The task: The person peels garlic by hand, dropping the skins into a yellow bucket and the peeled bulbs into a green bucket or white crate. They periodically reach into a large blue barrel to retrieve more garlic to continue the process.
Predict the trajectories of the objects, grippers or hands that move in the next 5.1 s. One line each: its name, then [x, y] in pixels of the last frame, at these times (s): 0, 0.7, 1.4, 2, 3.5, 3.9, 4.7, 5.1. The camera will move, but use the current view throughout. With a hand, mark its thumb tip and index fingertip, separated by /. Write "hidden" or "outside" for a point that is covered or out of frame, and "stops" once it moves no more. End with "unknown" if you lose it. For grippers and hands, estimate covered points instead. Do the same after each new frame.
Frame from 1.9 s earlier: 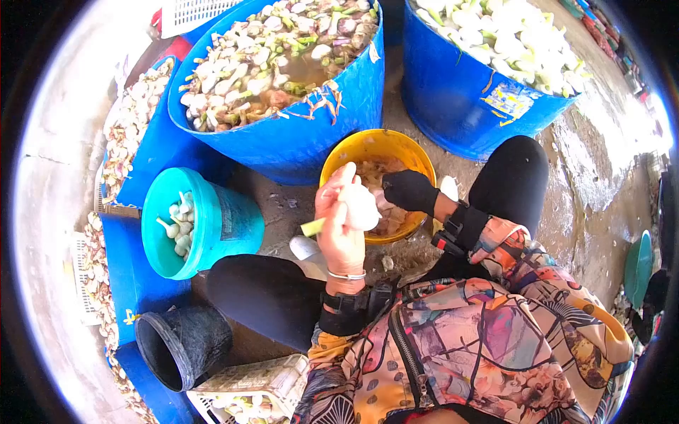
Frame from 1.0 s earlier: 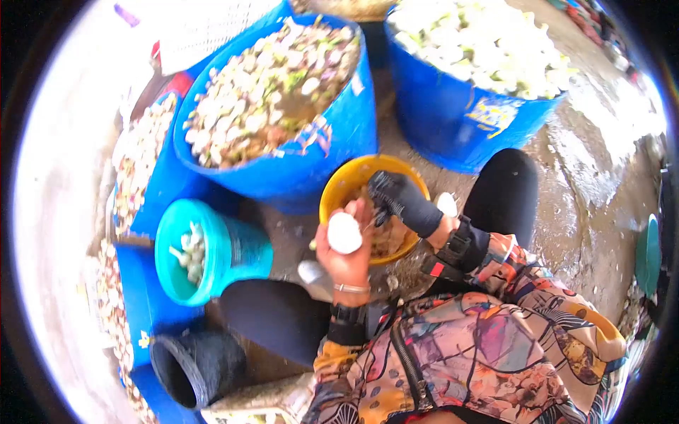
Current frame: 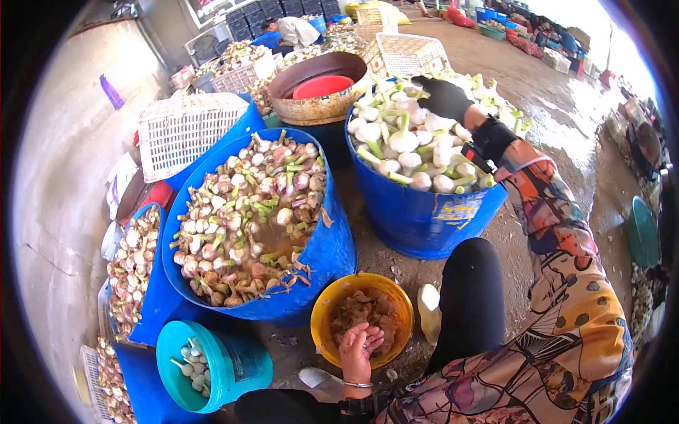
small purplish garlic bulb: hidden hidden hidden [323, 354] [349, 349] [353, 345] [363, 343] [358, 351]
left hand: [363, 332]/[366, 326] [343, 337]/[347, 331] [332, 343]/[337, 337] [327, 355]/[320, 341] [341, 354]/[351, 341] [357, 346]/[361, 345] [351, 349]/[361, 336] [338, 346]/[347, 333]
right hand: [421, 100]/[414, 79] [264, 182]/[254, 175] [292, 184]/[278, 164] [342, 351]/[318, 336] [357, 324]/[342, 318] [358, 336]/[356, 334] [361, 323]/[356, 328] [364, 331]/[356, 333]

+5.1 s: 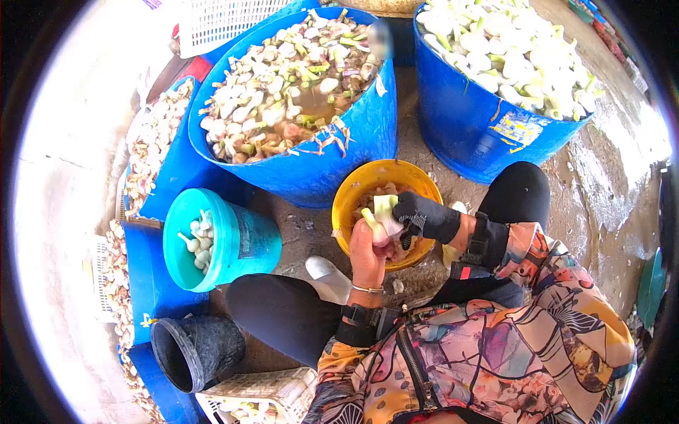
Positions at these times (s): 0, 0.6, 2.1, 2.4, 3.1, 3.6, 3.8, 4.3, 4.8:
small purplish garlic bulb: [382, 235] [368, 226] [374, 231] [368, 226] [344, 223] [342, 223] [337, 228] stops
left hand: [362, 224]/[375, 213] [351, 222]/[365, 207] [367, 234]/[370, 213] [359, 220]/[365, 206] [327, 224]/[337, 210] [338, 224]/[337, 210] [337, 225]/[330, 216] [338, 240]/[334, 221] [325, 236]/[324, 212]
right hand: [395, 212]/[385, 213] [387, 221]/[378, 219] [387, 221]/[388, 217] [384, 239]/[380, 219] [404, 223]/[397, 209] [357, 234]/[354, 223] [352, 231]/[351, 228] [357, 214]/[363, 207] [357, 231]/[352, 215]

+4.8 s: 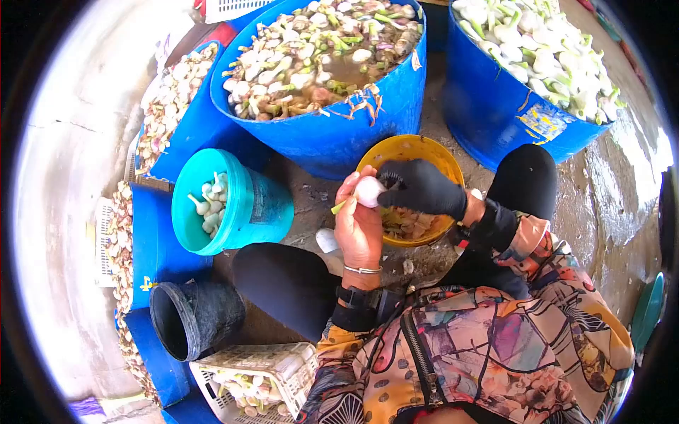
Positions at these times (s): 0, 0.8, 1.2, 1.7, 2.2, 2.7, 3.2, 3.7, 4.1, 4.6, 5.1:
small purplish garlic bulb: [368, 192] [325, 200] [334, 194] [257, 199] hidden hidden hidden hidden hidden hidden hidden
large garlic bulb with long stem: hidden hidden hidden hidden hidden [324, 61] [380, 180] [391, 181] [392, 187] [406, 204] [401, 192]
left hand: [351, 197]/[352, 174] [306, 188]/[316, 166] [311, 185]/[329, 169] [239, 185]/[249, 186] [275, 152]/[277, 147] [324, 144]/[315, 132] [389, 190]/[373, 167] [406, 192]/[383, 169] [362, 189]/[401, 181] [382, 194]/[418, 196] [411, 191]/[396, 178]
right hand: [384, 196]/[380, 180] [409, 186]/[404, 180] [358, 201]/[362, 193] [405, 167]/[392, 164] [341, 88]/[328, 80] [313, 29]/[323, 26] [403, 175]/[389, 162] [411, 175]/[397, 162] [420, 161]/[405, 154] [413, 191]/[412, 186] [407, 173]/[406, 167]

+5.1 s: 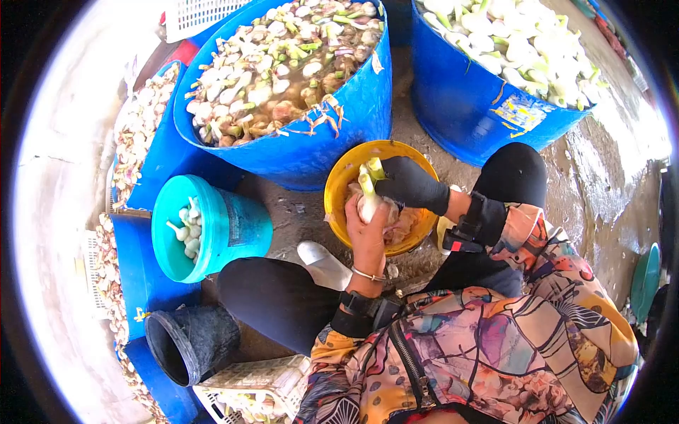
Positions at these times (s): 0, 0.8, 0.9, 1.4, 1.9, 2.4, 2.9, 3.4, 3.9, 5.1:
large garlic bulb with long stem: [372, 206] [364, 214] [366, 215] [374, 219] [397, 224] [368, 197] [378, 199] [379, 190] [380, 190] [381, 204]
left hand: [382, 205]/[366, 191] [376, 232]/[354, 189] [377, 232]/[354, 193] [381, 241]/[368, 198] [398, 248]/[374, 196] [375, 218]/[350, 197] [367, 218]/[359, 206] [364, 212]/[362, 208] [377, 214]/[362, 204] [367, 212]/[365, 206]
right hand: [377, 185]/[375, 178] [386, 204]/[372, 178] [386, 204]/[378, 192] [390, 198]/[376, 181] [390, 190]/[382, 182] [384, 209]/[372, 171] [400, 210]/[383, 173] [401, 202]/[385, 170] [401, 194]/[382, 176] [403, 216]/[387, 184]

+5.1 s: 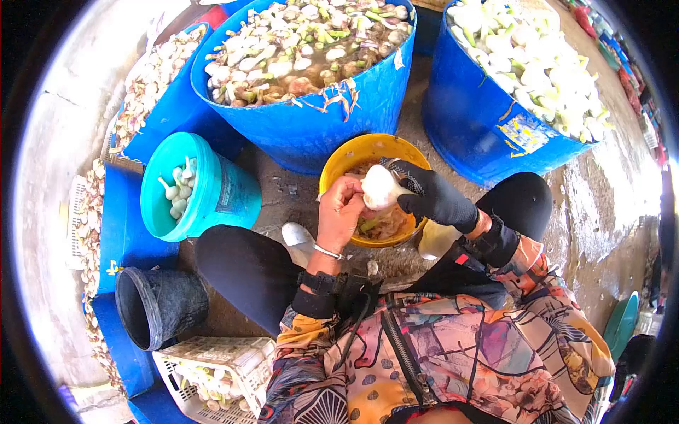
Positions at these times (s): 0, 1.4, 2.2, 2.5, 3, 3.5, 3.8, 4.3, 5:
large garlic bulb with long stem: [380, 188] [357, 186] [361, 188] [353, 183] [355, 187] [361, 189] [367, 196] [360, 192] [371, 190]
left hand: [365, 193]/[364, 187] [366, 202]/[345, 172] [360, 214]/[342, 171] [367, 200]/[353, 174] [373, 205]/[369, 187] [379, 212]/[380, 195] [392, 214]/[393, 206] [378, 216]/[388, 201] [392, 212]/[391, 202]
right hand: [400, 201]/[389, 169] [371, 198]/[373, 177] [380, 188]/[377, 172] [398, 170]/[398, 163] [379, 189]/[378, 178] [373, 185]/[367, 159] [362, 194]/[357, 178] [385, 143]/[375, 143] [395, 173]/[389, 153]

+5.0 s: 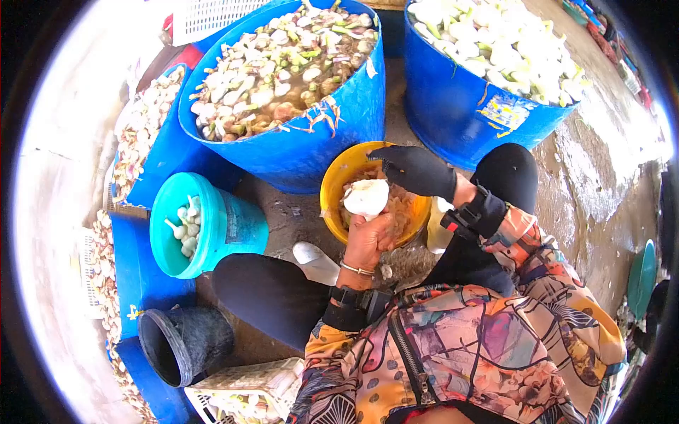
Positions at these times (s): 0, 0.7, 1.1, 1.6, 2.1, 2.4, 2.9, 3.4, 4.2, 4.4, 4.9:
large garlic bulb with long stem: [366, 198] [369, 194] [346, 196] [361, 195] [399, 168] [408, 169] [416, 187] [419, 189] [424, 171] [446, 127] hidden
left hand: [389, 215]/[387, 206] [389, 208]/[385, 196] [371, 209]/[371, 205] [379, 205]/[394, 208] [385, 188]/[389, 182] [398, 184]/[389, 168] [400, 195]/[394, 191] [396, 188]/[392, 183] [384, 193]/[386, 179] [392, 200]/[385, 199] [404, 216]/[396, 211]
right hand: [386, 178]/[377, 160] [383, 163]/[375, 163] [386, 176]/[373, 159] [380, 189]/[366, 171] [417, 176]/[397, 154] [418, 184]/[405, 159] [422, 200]/[409, 176] [430, 199]/[414, 178] [444, 178]/[419, 159] [469, 130]/[449, 109] [522, 34]/[519, 13]

